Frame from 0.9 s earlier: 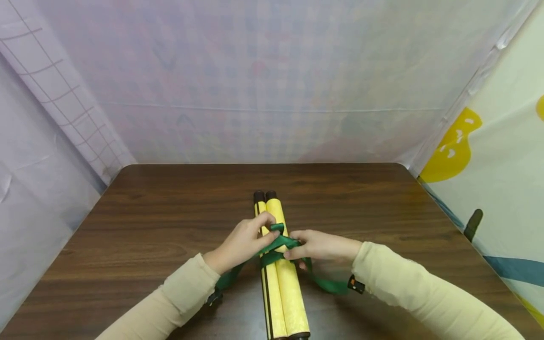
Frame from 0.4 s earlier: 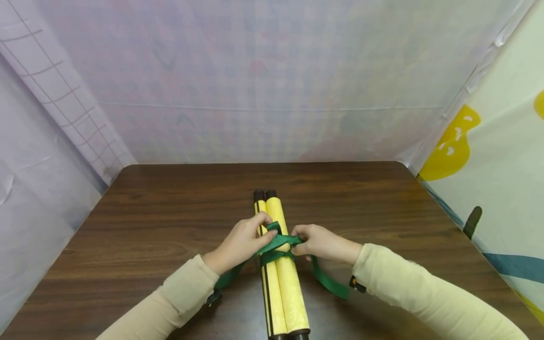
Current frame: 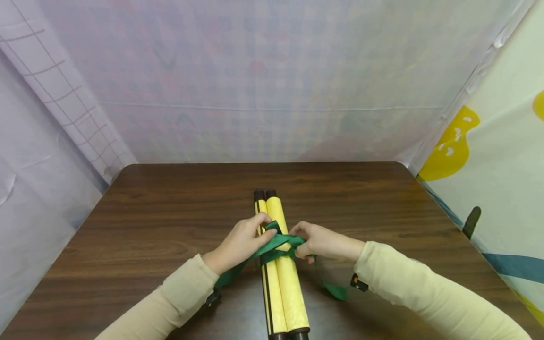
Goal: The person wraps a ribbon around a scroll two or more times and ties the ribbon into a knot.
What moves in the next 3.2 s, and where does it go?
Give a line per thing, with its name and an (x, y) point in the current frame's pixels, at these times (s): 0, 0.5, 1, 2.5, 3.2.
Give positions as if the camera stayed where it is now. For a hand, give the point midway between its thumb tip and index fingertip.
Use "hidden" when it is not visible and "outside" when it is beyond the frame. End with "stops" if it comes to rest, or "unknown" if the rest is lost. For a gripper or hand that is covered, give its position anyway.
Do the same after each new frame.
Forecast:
left hand: (273, 230) (262, 231) (256, 237) (228, 257) unknown
right hand: (291, 246) (305, 244) (312, 240) (332, 249) unknown

